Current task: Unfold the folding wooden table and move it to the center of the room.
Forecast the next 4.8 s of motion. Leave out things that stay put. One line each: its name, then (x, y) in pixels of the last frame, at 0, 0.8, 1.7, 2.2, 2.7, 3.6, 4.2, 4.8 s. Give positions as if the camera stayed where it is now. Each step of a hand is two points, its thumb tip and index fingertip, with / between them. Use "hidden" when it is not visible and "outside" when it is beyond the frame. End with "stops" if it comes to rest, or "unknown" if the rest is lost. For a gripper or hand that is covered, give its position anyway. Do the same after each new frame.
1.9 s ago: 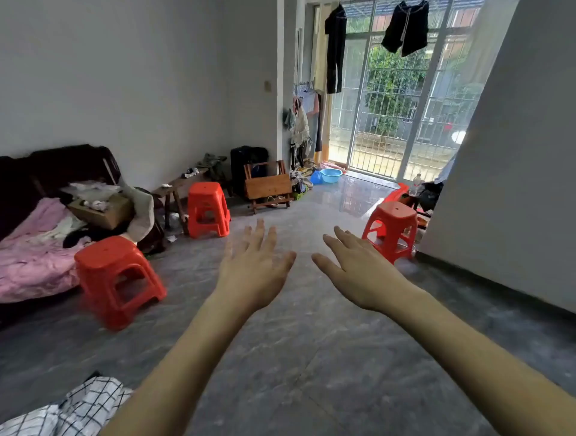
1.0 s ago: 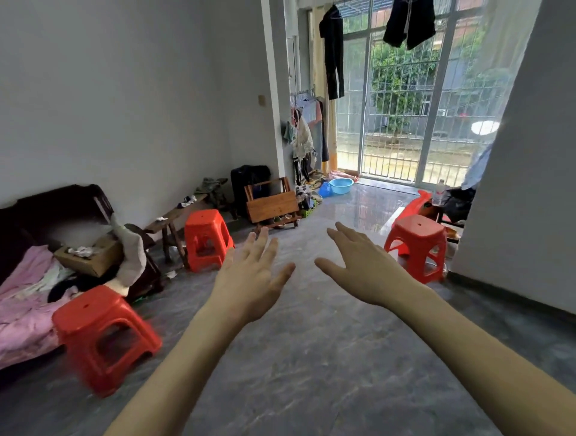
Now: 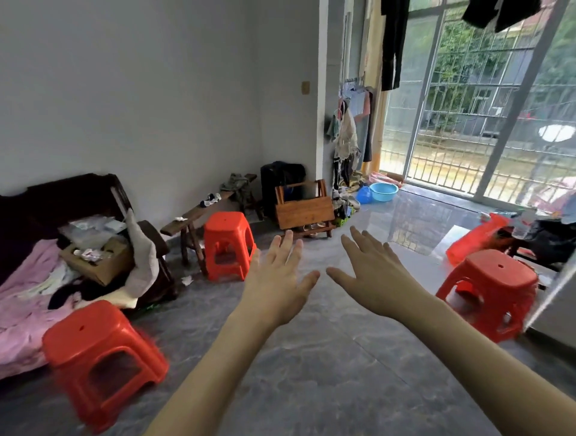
left hand: (316, 267)/(300, 235) (305, 198)/(296, 185) (325, 168)/(318, 160) (306, 147)/(301, 142) (303, 144)/(299, 139) (299, 137)/(294, 134) (291, 143)/(288, 141) (293, 171)/(290, 171)
right hand: (327, 264)/(342, 230) (331, 195)/(341, 177) (336, 165)/(343, 156) (312, 148)/(318, 139) (313, 144)/(318, 137) (316, 134)/(318, 130) (309, 139)/(310, 135) (305, 165)/(305, 161)

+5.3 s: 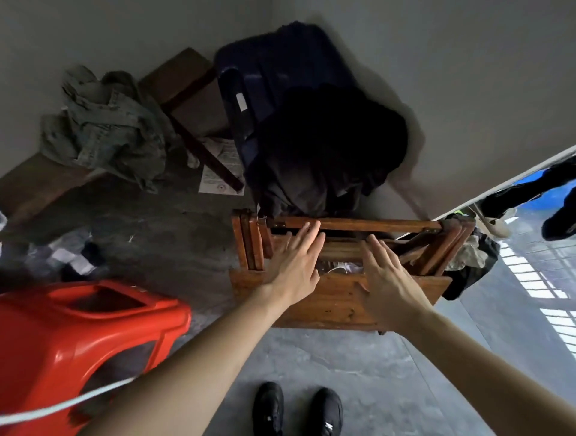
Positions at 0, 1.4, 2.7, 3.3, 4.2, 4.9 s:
folding wooden table: (340, 280) (343, 292) (359, 328) (359, 326) (358, 332) (371, 420)
left hand: (317, 267)/(322, 229) (321, 266)/(323, 238) (213, 341)/(257, 323) (223, 323)/(257, 318) (228, 325)/(259, 317) (228, 347)/(256, 335)
right hand: (351, 280)/(363, 235) (349, 278)/(373, 235) (360, 380)/(346, 341) (328, 412)/(309, 381) (313, 350)/(306, 345) outside

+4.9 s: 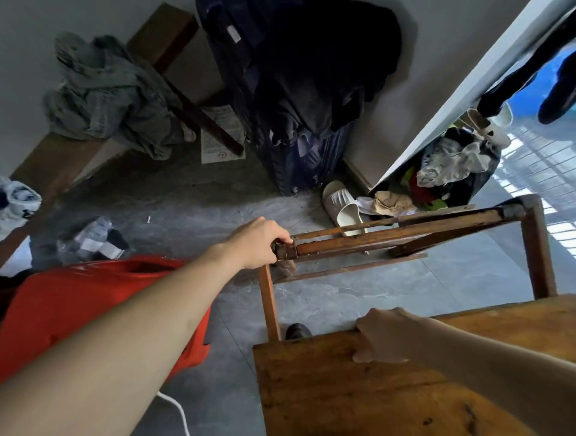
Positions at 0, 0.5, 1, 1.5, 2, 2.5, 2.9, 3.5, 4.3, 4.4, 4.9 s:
folding wooden table: (405, 310) (418, 299) (456, 296) (526, 369) (549, 399) (537, 398) (525, 385) (499, 371) (479, 365) (475, 361) (461, 356)
left hand: (272, 254)/(293, 242) (263, 249)/(292, 243) (281, 300)/(294, 305) (342, 397)/(376, 409) (399, 368)/(416, 360) (412, 341)/(410, 336) (418, 344)/(420, 339) (410, 356)/(416, 344) (414, 376)/(425, 362) (411, 374)/(423, 360) (390, 376)/(408, 358)
right hand: (351, 354)/(362, 337) (354, 345)/(375, 320) (409, 360)/(424, 324) (494, 418)/(454, 360) outside/(495, 389) outside/(516, 400) outside/(513, 405) outside/(491, 395) outside/(476, 407) outside/(475, 411) outside/(462, 401)

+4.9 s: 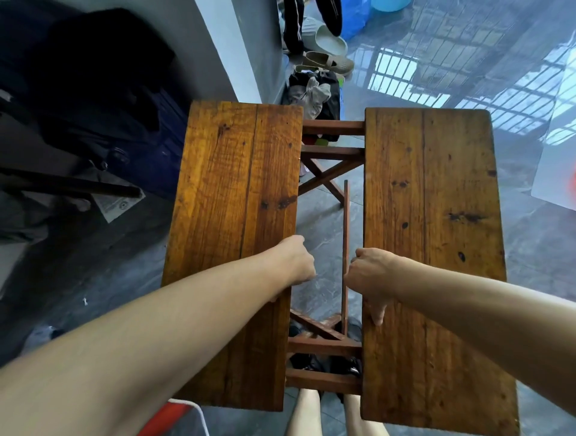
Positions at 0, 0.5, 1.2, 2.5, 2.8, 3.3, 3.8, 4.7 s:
folding wooden table: (330, 252) (327, 253) (314, 261) (314, 270) (315, 269) (329, 269) (357, 272) (347, 273)
left hand: (276, 301)/(296, 279) (268, 302)/(285, 282) (257, 307)/(264, 226) (225, 272)/(184, 245) (225, 273)/(170, 243) (238, 270)/(182, 234) (294, 315)/(293, 267) (288, 346)/(298, 310)
right hand: (374, 322)/(354, 286) (365, 323)/(347, 288) (349, 330)/(353, 244) (366, 281)/(399, 223) (395, 271)/(446, 220) (423, 263)/(472, 225) (409, 309)/(426, 260) (370, 340)/(376, 300)

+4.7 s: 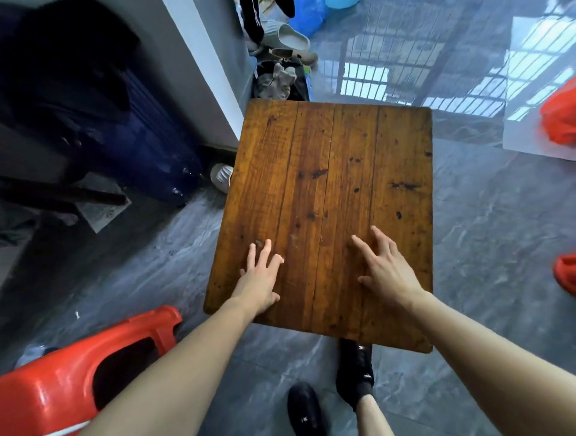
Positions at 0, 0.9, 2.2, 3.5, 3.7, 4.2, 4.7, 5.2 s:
folding wooden table: (326, 214) (334, 217) (372, 257) outside outside outside outside outside
left hand: (278, 296)/(283, 260) (273, 325)/(285, 274) (345, 387)/(345, 331) outside outside outside outside outside
right hand: (357, 275)/(357, 234) (361, 334)/(345, 288) (443, 373)/(410, 325) outside outside outside outside outside

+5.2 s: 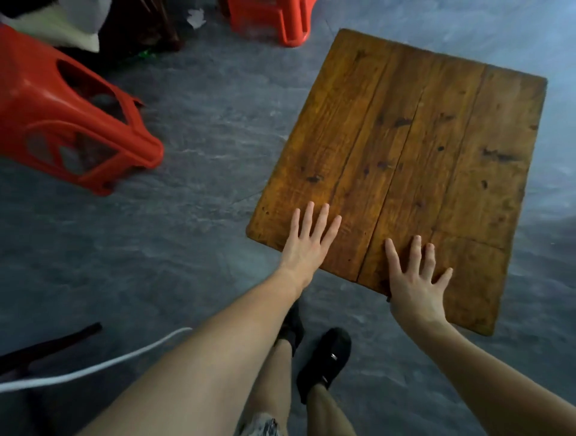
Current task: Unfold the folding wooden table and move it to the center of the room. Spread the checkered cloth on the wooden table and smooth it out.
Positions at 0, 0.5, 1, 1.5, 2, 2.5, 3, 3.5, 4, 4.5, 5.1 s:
folding wooden table: (402, 171) (383, 208) (378, 223) (405, 267) (415, 273) (420, 286) stops
left hand: (302, 265)/(334, 211) (289, 314)/(325, 273) (290, 330)/(322, 294) (364, 414)/(389, 372) outside/(416, 390) outside/(441, 398) unknown
right hand: (397, 296)/(394, 238) (387, 350)/(378, 295) (378, 366)/(375, 315) (468, 423)/(449, 375) (495, 433)/(475, 384) outside/(498, 406) unknown

